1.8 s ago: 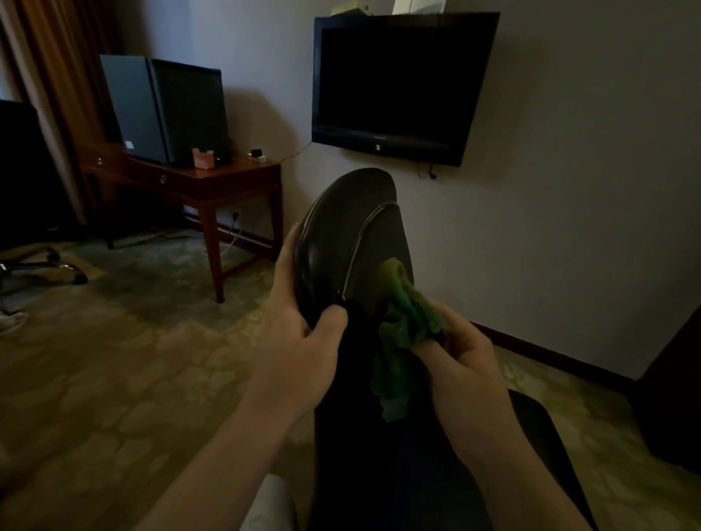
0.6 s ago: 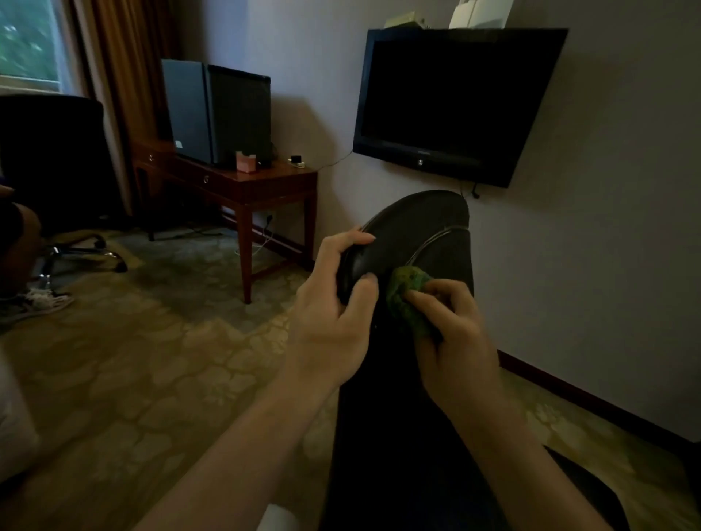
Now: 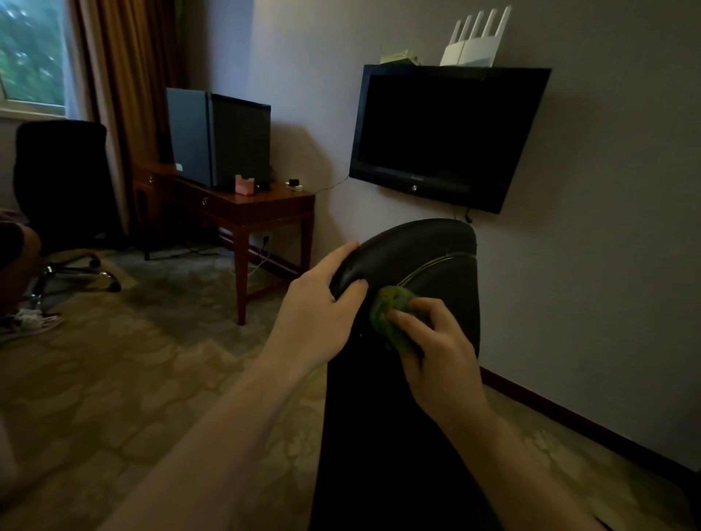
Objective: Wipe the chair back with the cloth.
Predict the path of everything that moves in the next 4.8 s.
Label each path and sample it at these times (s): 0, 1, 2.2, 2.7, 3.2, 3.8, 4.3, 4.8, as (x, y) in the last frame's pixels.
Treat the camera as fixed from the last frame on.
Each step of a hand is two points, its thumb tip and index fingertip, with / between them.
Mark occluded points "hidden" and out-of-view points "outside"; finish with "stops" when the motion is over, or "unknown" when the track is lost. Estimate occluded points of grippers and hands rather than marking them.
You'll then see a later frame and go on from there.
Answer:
green cloth: (389, 311) (409, 294) (409, 300) (407, 296) (407, 302) (409, 308) (413, 302) (402, 313)
black leather swivel chair: (394, 389) (401, 387) (403, 390) (399, 385) (404, 392) (402, 400) (401, 388) (400, 388)
left hand: (364, 274)/(357, 233) (363, 266)/(361, 232) (386, 255)/(366, 233) (389, 260)/(362, 249) (374, 277)/(389, 235) (373, 286)/(382, 236) (374, 282)/(382, 232) (375, 281)/(385, 231)
right hand: (393, 343)/(386, 313) (413, 315)/(409, 286) (414, 316)/(410, 289) (413, 315)/(411, 285) (411, 329)/(406, 294) (408, 329)/(403, 305) (412, 325)/(408, 295) (407, 338)/(398, 304)

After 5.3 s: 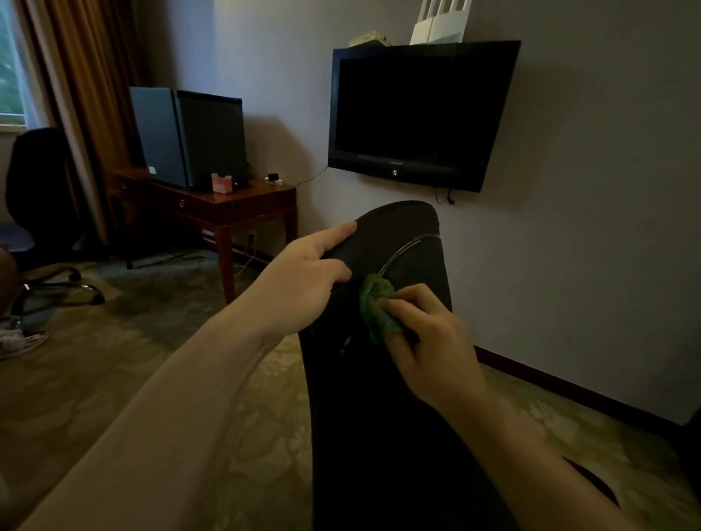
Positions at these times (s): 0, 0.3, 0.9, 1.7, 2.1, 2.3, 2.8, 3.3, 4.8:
green cloth: (376, 304) (393, 275) (400, 268) (392, 270) (378, 282) (390, 273) (389, 276) (389, 285) (408, 259)
black leather swivel chair: (378, 372) (378, 362) (378, 355) (380, 354) (379, 362) (382, 362) (381, 361) (382, 362) (381, 350)
right hand: (379, 324)/(369, 299) (398, 297)/(393, 271) (404, 284)/(399, 264) (394, 283)/(389, 264) (383, 308)/(376, 279) (393, 299)/(387, 271) (393, 290)/(387, 274) (390, 305)/(383, 285) (412, 274)/(409, 252)

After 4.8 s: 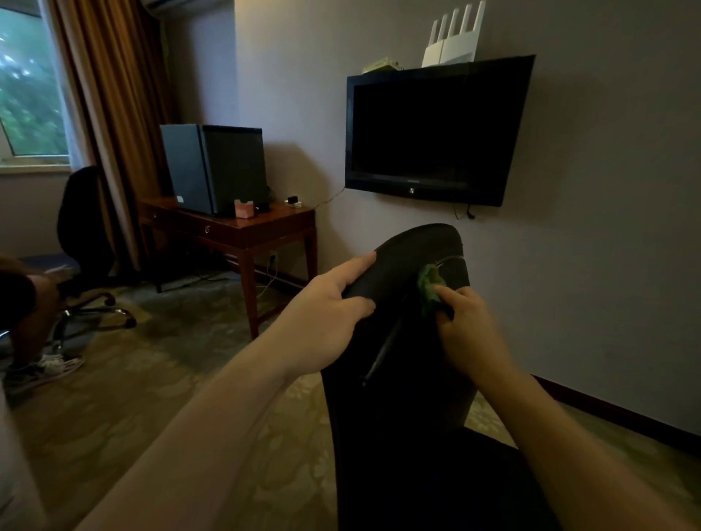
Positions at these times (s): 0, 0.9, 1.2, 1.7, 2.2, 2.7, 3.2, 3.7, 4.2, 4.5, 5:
green cloth: (429, 287) (414, 295) (452, 265) (510, 258) (590, 288) outside outside outside outside outside outside
black leather swivel chair: (405, 389) (416, 374) (427, 356) (467, 335) (541, 343) (673, 398) outside outside outside outside outside
left hand: (370, 297)/(377, 243) (413, 308)/(386, 230) (428, 312)/(397, 222) (447, 295)/(427, 217) (498, 281)/(494, 214) (671, 329)/(626, 268) outside outside outside outside outside
right hand: (434, 303)/(430, 280) (418, 318)/(414, 292) (458, 284)/(454, 262) (524, 275)/(514, 250) (607, 303)/(599, 274) outside outside outside outside outside outside

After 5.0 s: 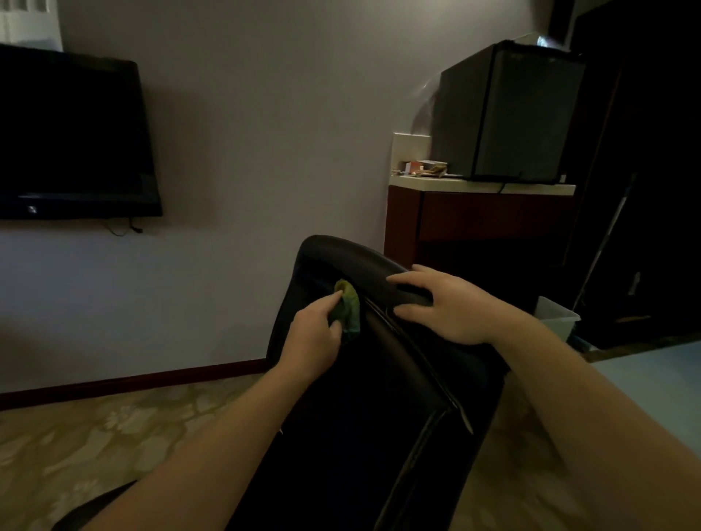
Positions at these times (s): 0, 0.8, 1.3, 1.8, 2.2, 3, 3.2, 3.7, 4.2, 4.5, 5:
green cloth: (347, 310) (340, 294) (345, 297) (348, 294) (367, 311) (351, 292) (356, 299) (336, 286) (334, 286) (367, 307) (381, 315)
black leather swivel chair: (367, 394) (361, 389) (360, 388) (359, 384) (362, 387) (360, 388) (362, 386) (362, 381) (357, 380) (356, 378) (353, 385)
left hand: (337, 319)/(338, 286) (330, 300)/(335, 284) (338, 301)/(342, 285) (338, 295)/(342, 281) (361, 311)/(366, 294) (342, 287)/(347, 273) (352, 296)/(354, 284) (325, 284)/(329, 269) (324, 284)/(328, 272) (361, 310)/(364, 290) (382, 322)/(382, 310)
right hand: (393, 308)/(383, 274) (400, 299)/(376, 280) (397, 308)/(378, 293) (398, 304)/(380, 287) (395, 305)/(381, 280) (396, 304)/(398, 304) (397, 304)/(399, 304) (396, 303)/(395, 303) stops

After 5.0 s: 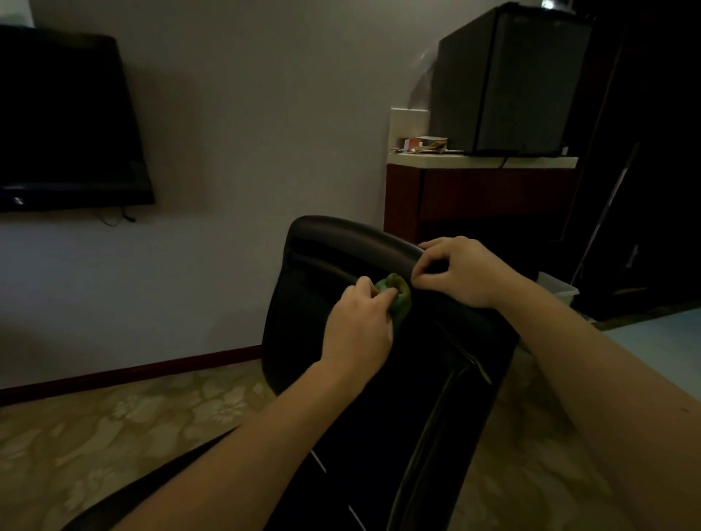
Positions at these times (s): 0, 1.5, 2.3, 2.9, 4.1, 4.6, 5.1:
green cloth: (395, 298) (414, 317) (453, 363) (446, 363) (463, 384) (495, 416) (504, 464)
black leather swivel chair: (370, 370) (380, 389) (384, 397) (384, 404) (382, 399) (388, 404) (387, 398)
left hand: (398, 305)/(397, 293) (410, 314)/(410, 291) (447, 368)/(446, 355) (443, 366)/(445, 347) (457, 378)/(463, 355) (497, 415)/(498, 387) (502, 485)/(510, 464)
right hand: (410, 281)/(409, 279) (428, 289)/(439, 306) (434, 298)/(444, 312) (438, 305)/(448, 321) (435, 305)/(444, 322) (441, 304)/(449, 321) (445, 306)/(449, 321)

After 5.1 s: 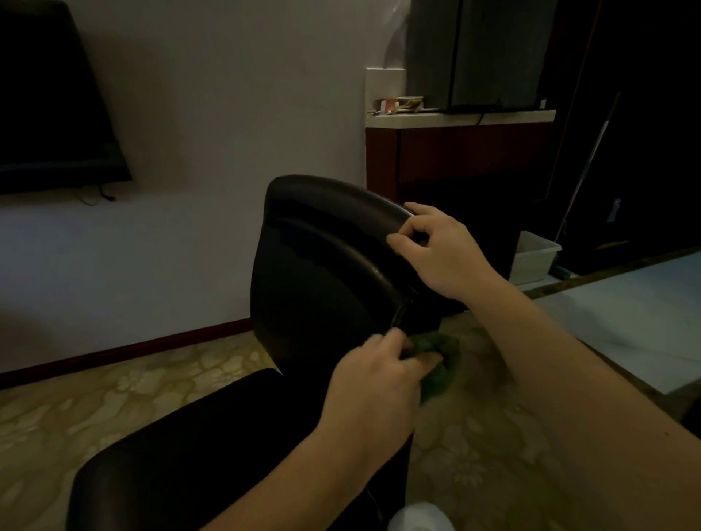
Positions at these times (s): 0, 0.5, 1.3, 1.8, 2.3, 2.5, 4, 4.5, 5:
green cloth: (434, 362) (392, 308) (364, 355) (374, 336) (373, 333) (365, 363) (353, 350) (348, 373) (344, 411)
left hand: (428, 375)/(442, 364) (382, 314)/(391, 298) (354, 367)/(367, 353) (363, 346)/(375, 334) (358, 342)/(374, 324) (356, 386)/(367, 368) (337, 363)/(352, 342) (332, 384)/(349, 368) (330, 425)/(347, 407)
right hand: (386, 236)/(390, 250) (388, 239)/(394, 252) (391, 301)/(434, 221) (401, 288)/(432, 227) (389, 300)/(431, 225) (391, 299)/(432, 225) (386, 320)/(401, 305) stops

